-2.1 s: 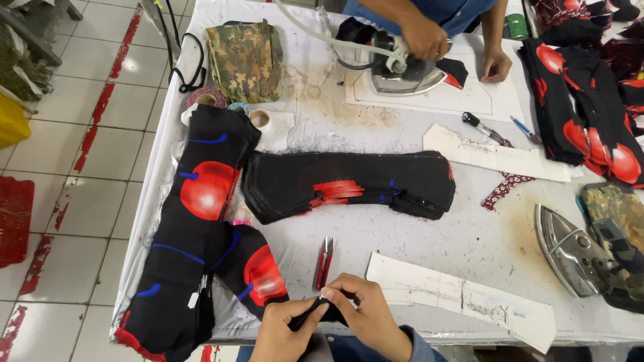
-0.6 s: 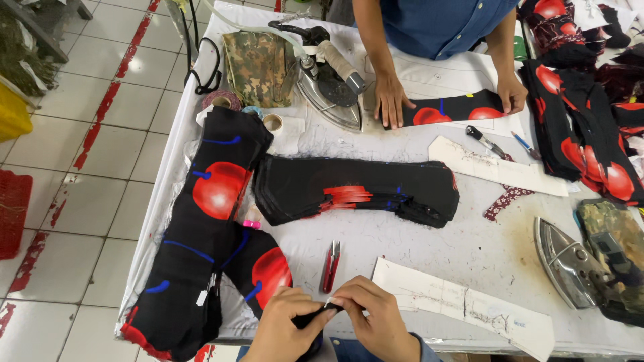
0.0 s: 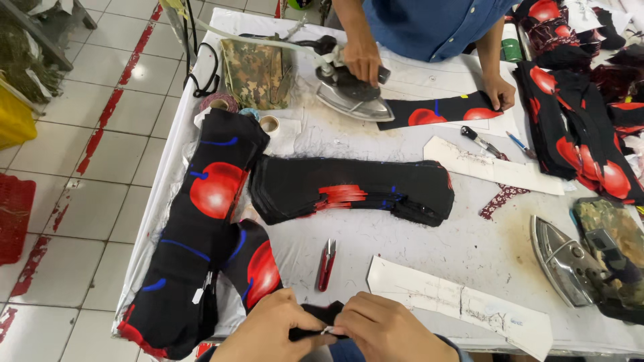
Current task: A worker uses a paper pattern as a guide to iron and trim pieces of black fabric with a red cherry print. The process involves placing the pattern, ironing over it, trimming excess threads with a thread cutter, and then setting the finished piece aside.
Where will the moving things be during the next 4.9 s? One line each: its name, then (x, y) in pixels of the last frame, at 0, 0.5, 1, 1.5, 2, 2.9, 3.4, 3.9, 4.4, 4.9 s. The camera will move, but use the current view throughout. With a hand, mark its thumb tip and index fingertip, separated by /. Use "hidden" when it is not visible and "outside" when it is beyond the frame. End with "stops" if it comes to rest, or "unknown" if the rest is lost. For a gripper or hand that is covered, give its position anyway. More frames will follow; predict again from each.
black cherry-print fabric piece: (268, 287) (208, 338) (224, 357) outside (373, 336) (460, 262) (448, 271) (448, 270) (441, 254) (441, 254)
white paper pattern: (460, 304) (460, 304) (460, 304) (465, 305) (444, 309) (456, 311) (456, 311) (456, 311) (453, 309) (447, 277)
left hand: (338, 347)/(317, 353) outside unknown
right hand: (337, 330)/(346, 336) (335, 311)/(336, 312) (271, 302)/(270, 304) (389, 285)/(387, 272) (432, 295)/(441, 295) (553, 306)/(540, 286) (531, 272)/(534, 284) (532, 273)/(537, 284) (539, 319)/(547, 327) (535, 292)/(548, 303)

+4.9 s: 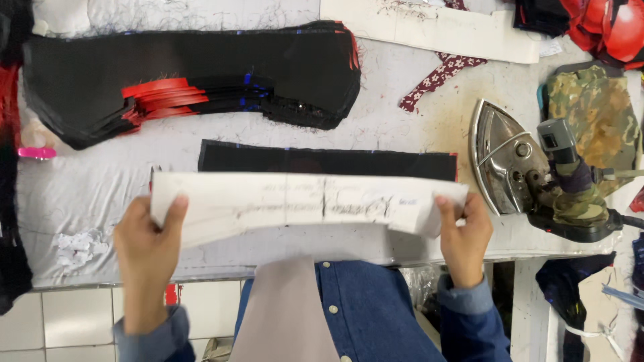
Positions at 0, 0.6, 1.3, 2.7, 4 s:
white paper pattern: (310, 201) (329, 184) (330, 183) (326, 181) (326, 179)
left hand: (187, 207)/(168, 233) (232, 191)/(213, 202) (231, 188)/(213, 202) (235, 183)/(193, 202) (234, 182)/(198, 202)
right hand: (439, 205)/(453, 218) (440, 183)/(452, 184) (438, 183)/(450, 182) (436, 180)/(447, 184) (433, 211)/(438, 194)

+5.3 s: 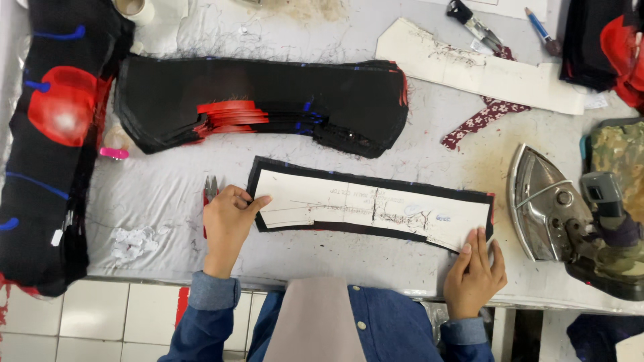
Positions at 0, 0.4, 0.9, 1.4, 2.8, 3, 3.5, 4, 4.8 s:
red thread cutter: (208, 199) (208, 199) (208, 199) (195, 201) (431, 254) (430, 252) (422, 256) (382, 259) (313, 249)
left hand: (269, 203)/(250, 210) (247, 203)/(245, 203) (247, 240)/(259, 226) (199, 222)/(196, 219) (431, 247)/(441, 228) (429, 246)/(440, 227) (425, 245)/(440, 231) (348, 256)/(362, 251) (304, 236)/(308, 218)
right hand: (470, 253)/(476, 235) (471, 252)/(476, 235) (468, 253)/(484, 236) (497, 276)/(509, 263) (439, 255)/(421, 275) (437, 253)/(421, 275) (428, 256)/(413, 275) (392, 261)/(370, 271) (315, 245)/(297, 271)

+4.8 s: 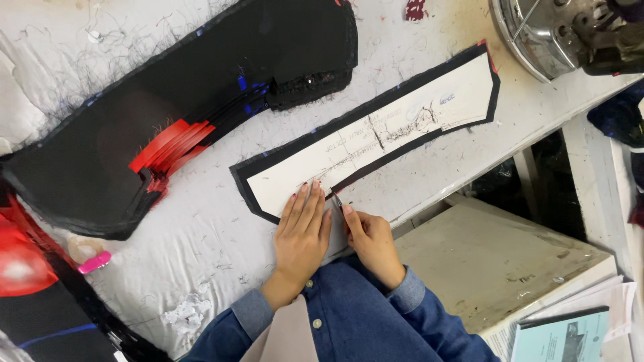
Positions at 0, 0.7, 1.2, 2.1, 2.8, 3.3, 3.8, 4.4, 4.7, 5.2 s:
red thread cutter: (343, 213) (340, 210) (340, 207) (279, 213) stops
steam iron with camouflage-wrapled handle: (563, 30) (563, 30) (563, 30) (563, 30) (549, 58) (487, 132) (500, 113) (433, 152) (447, 143) (435, 163)
left hand: (331, 214)/(324, 196) (330, 216)/(326, 198) (331, 215)/(330, 199) (444, 152)/(429, 131) (437, 134)/(421, 135) (416, 148)/(393, 136) (381, 166)/(357, 155) (349, 163)/(348, 159) (359, 188)/(332, 186) (343, 184)/(325, 182)
right hand: (345, 212)/(344, 243) (342, 209)/(342, 237) (344, 211)/(343, 237) (445, 129)/(442, 129) (590, 70)/(569, 47) (479, 176)/(491, 144) (496, 137)/(505, 109) (422, 196)/(426, 160) (444, 183)/(442, 150) (441, 206)/(427, 174)

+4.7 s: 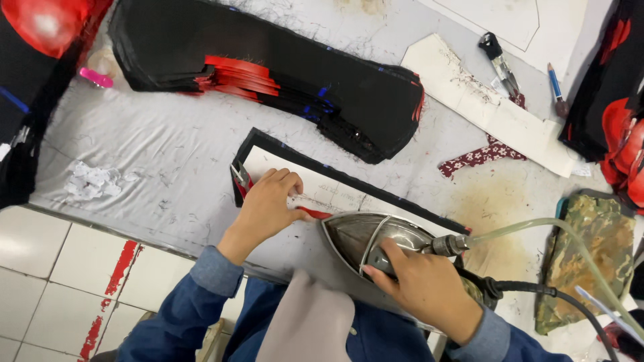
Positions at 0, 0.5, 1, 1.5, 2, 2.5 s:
red thread cutter: (241, 183) (241, 183) (252, 196) (231, 181) (208, 165) hidden
steam iron with camouflage-wrapled handle: (394, 256) (376, 255) (341, 213) (441, 262) (564, 268) (564, 268)
left hand: (312, 225)/(297, 202) (305, 210)/(296, 196) (245, 172)/(248, 161) (302, 207)/(287, 171) (245, 186)/(232, 156) (236, 186)/(233, 197)
right hand: (369, 277)/(388, 254) (353, 285)/(366, 253) (305, 230)/(315, 203) (428, 280)/(432, 259) (464, 236)/(459, 223) (444, 249)/(445, 245)

